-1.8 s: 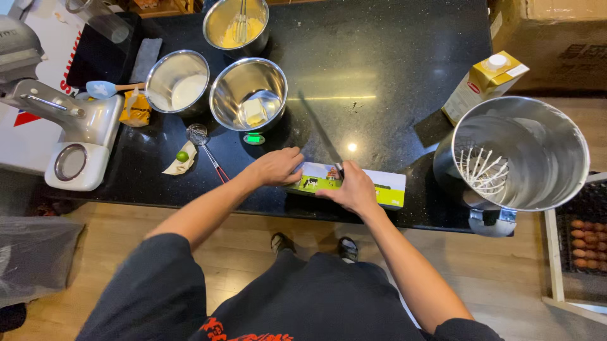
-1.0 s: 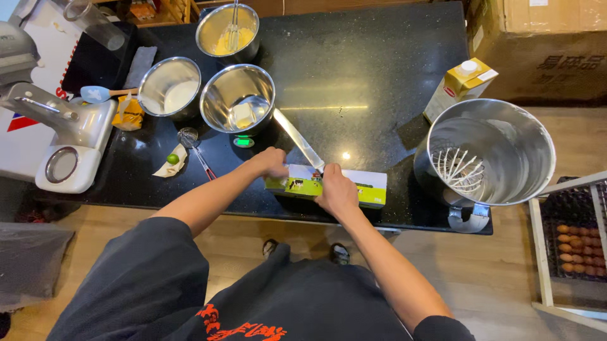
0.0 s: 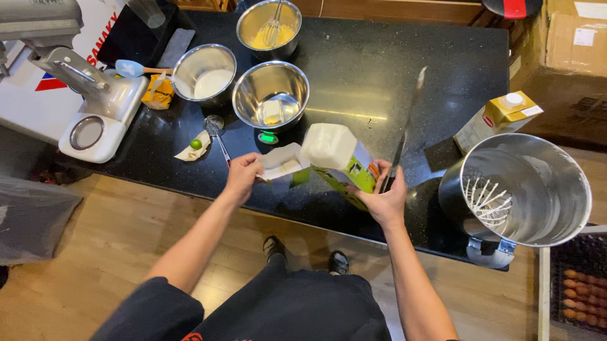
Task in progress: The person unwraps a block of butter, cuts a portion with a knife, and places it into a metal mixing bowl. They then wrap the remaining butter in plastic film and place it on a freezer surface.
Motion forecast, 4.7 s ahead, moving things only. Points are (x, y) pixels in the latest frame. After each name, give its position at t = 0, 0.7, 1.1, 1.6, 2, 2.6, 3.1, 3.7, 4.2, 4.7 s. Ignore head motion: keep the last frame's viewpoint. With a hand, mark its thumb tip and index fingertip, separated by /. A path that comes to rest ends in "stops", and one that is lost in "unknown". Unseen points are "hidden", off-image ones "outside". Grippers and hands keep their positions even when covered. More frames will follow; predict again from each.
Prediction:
butter block in green and white carton: (341, 161) (358, 173) (357, 172) (375, 162) (385, 160) (379, 151) (420, 181) (400, 186) (362, 209) (369, 247)
long knife with black handle: (405, 133) (406, 177) (412, 144) (430, 147) (436, 151) hidden hidden (479, 161) (386, 160) (371, 186)
torn carton end piece: (285, 165) (308, 185) (313, 197) (302, 192) (254, 181) (257, 146) (191, 126) (191, 149) stops
left hand: (263, 166)/(269, 161) (297, 195)/(285, 184) (333, 190)/(334, 168) (316, 178)/(301, 172) (250, 151)/(237, 157) (271, 165)/(241, 131) (203, 131)/(177, 129) (327, 206)/(315, 149) (350, 229)/(344, 187) (345, 252)/(327, 222)
right hand: (346, 190)/(374, 164) (368, 198)/(390, 175) (364, 197)/(388, 182) (371, 185)/(392, 176) (372, 184)/(397, 168) (363, 174)/(394, 154) (394, 201)/(431, 187) (368, 201)/(406, 183) (374, 234)/(391, 195) (393, 268)/(392, 222)

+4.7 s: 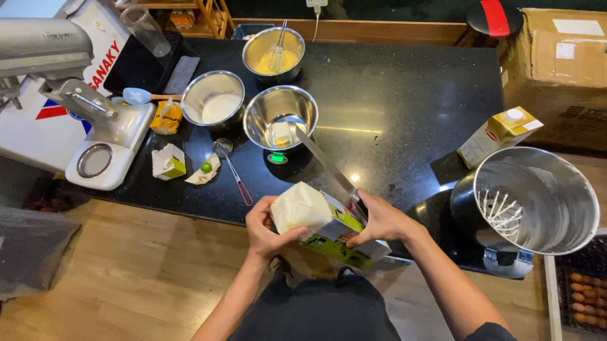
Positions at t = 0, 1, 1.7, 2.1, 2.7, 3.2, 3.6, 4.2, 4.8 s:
butter block in green and white carton: (327, 225) (332, 185) (310, 161) (312, 164) (305, 164) (310, 161) (318, 162) (322, 162) (322, 154)
long knife with black handle: (332, 170) (391, 174) (356, 139) (362, 147) (379, 178) (366, 194) (370, 198) (374, 198) (373, 204)
left hand: (303, 228)/(288, 202) (366, 177)/(341, 151) (340, 191)/(354, 157) (340, 198)/(356, 162) (340, 197)/(343, 159) (352, 196)/(359, 165) (360, 199)/(369, 169) (365, 199)/(373, 168) (364, 192)/(372, 165)
right hand: (350, 245)/(352, 205) (364, 201)/(371, 206) (351, 197)/(365, 160) (354, 195)/(367, 170) (361, 202)/(367, 198) (360, 215)/(357, 223) (363, 215)/(365, 228) (368, 220)/(373, 234) (368, 219)/(373, 233)

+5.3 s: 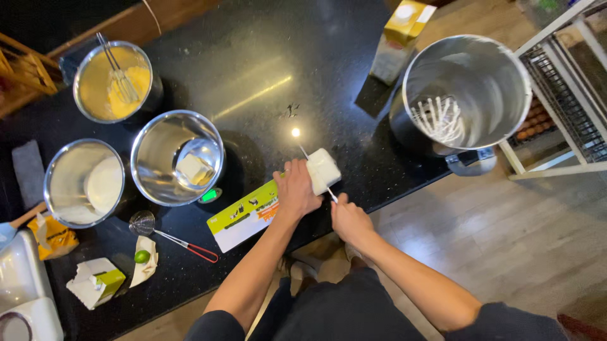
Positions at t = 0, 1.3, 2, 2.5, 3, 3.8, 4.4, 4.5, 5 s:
butter block in green and white carton: (269, 204) (264, 197) (259, 192) stops
long knife with black handle: (327, 188) (337, 196) (350, 219) (335, 205) (371, 201) (330, 183) (317, 158) stops
butter portion in plastic film: (325, 168) (325, 168) (338, 174) (315, 159) (192, 160) (185, 149) (182, 133) stops
left hand: (317, 193)/(305, 165) (313, 189)/(300, 165) (345, 199)/(327, 155) (322, 163)/(299, 150) (212, 165)/(169, 156) (204, 167)/(167, 138) (198, 151)/(156, 127) (197, 150)/(156, 128) (191, 160)/(148, 143)
right hand: (330, 203)/(341, 205) (345, 215)/(355, 217) (357, 239)/(366, 239) (351, 229)/(360, 230) (385, 233)/(390, 235) (341, 211)/(348, 214) (329, 186)/(337, 189) (330, 184)/(337, 187) (332, 181)/(340, 186)

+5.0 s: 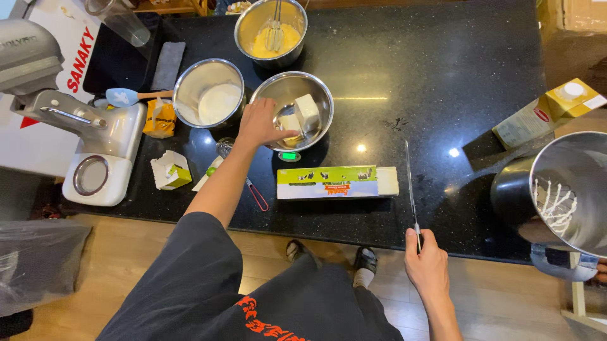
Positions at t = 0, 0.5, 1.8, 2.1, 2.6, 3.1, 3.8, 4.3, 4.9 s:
long knife with black handle: (413, 197) (413, 192) (411, 188) (407, 186) (399, 185) (315, 172) (308, 181) (306, 190) (313, 197)
butter portion in plastic film: (306, 111) (306, 111) (298, 98) (293, 104) (280, 98) (274, 134) (265, 154) (267, 158) (262, 162)
left hand: (296, 137)/(273, 105) (291, 145)/(273, 108) (308, 113)/(290, 78) (302, 117)/(283, 82) (294, 103)/(270, 85) (250, 119)/(280, 125) (239, 141)/(266, 138) (243, 148)/(264, 148) (237, 154)/(256, 148)
right hand: (410, 229)/(414, 239) (411, 225)/(416, 233) (409, 221)/(412, 229) (405, 218)/(409, 225) (400, 217)/(404, 226) (345, 208)/(348, 205) (343, 211)/(352, 204) (335, 216)/(345, 205) (331, 213)/(341, 202)

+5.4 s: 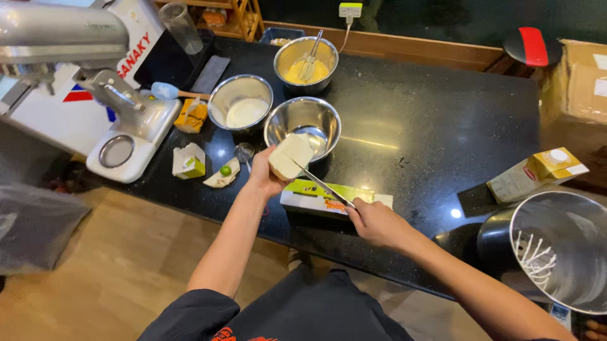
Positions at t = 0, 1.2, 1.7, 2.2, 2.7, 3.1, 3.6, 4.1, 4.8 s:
long knife with black handle: (327, 188) (328, 197) (326, 197) (326, 184) (320, 152) (332, 128) (335, 131) (329, 133) (308, 135)
butter portion in plastic film: (290, 156) (292, 166) (290, 165) (289, 161) (271, 135) (265, 122) (267, 118) (257, 121) (269, 128)
small butter chunk: hidden (305, 148) (305, 148) (300, 143) (302, 125) stops
left hand: (275, 145)/(291, 146) (285, 153)/(299, 151) (281, 153)/(299, 152) (280, 153)/(292, 149) (257, 124)/(273, 124) (246, 114)/(267, 112) (246, 117)/(266, 111) (238, 113)/(260, 108) (247, 119)/(269, 112)
right hand: (347, 212)/(356, 214) (345, 221)/(352, 227) (343, 219)/(348, 237) (338, 201)/(338, 220) (329, 166)/(326, 180) (338, 147)/(336, 163) (339, 150)/(338, 167) (334, 153)/(336, 170) (322, 160)/(327, 179)

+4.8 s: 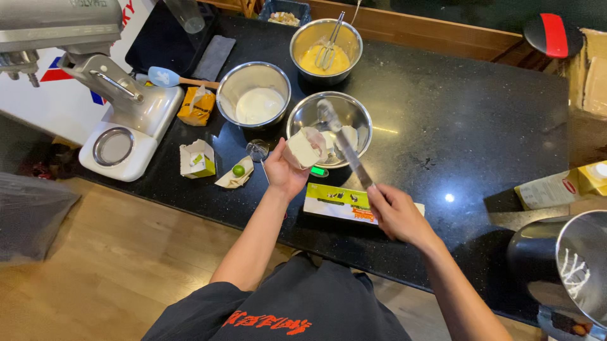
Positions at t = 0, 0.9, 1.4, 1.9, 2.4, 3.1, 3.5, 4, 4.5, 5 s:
long knife with black handle: (353, 159) (363, 186) (365, 178) (344, 169) (340, 167) (360, 144) (380, 113) (451, 115) (418, 137) (421, 167)
steel mixing bowl with butter: (329, 130) (329, 130) (329, 130) (329, 130) (329, 130) (329, 130) (334, 130) (395, 128) (403, 124) (403, 124)
butter portion in plastic film: (305, 148) (321, 160) (310, 165) (304, 159) (302, 160) (296, 161) (296, 165) (298, 166) (351, 160) (390, 163)
small butter chunk: (349, 138) (349, 138) (349, 138) (349, 138) (349, 138) (349, 138) (349, 138) (400, 148) (409, 145) (409, 145)
left hand: (281, 138)/(305, 129) (300, 151)/(318, 143) (290, 158)/(306, 148) (281, 155)/(297, 144) (280, 156)/(298, 146) (275, 158)/(293, 146) (277, 159)/(297, 147) (278, 160)/(299, 148) (334, 151)/(355, 146) (370, 154)/(387, 149)
right hand: (370, 190)/(375, 209) (379, 211)/(388, 210) (376, 185)/(374, 205) (350, 173)/(354, 187) (340, 158)/(341, 174) (372, 165)/(387, 168) (365, 142)/(380, 156) (418, 153)/(420, 157) (425, 165)/(434, 175) (428, 188)/(443, 193)

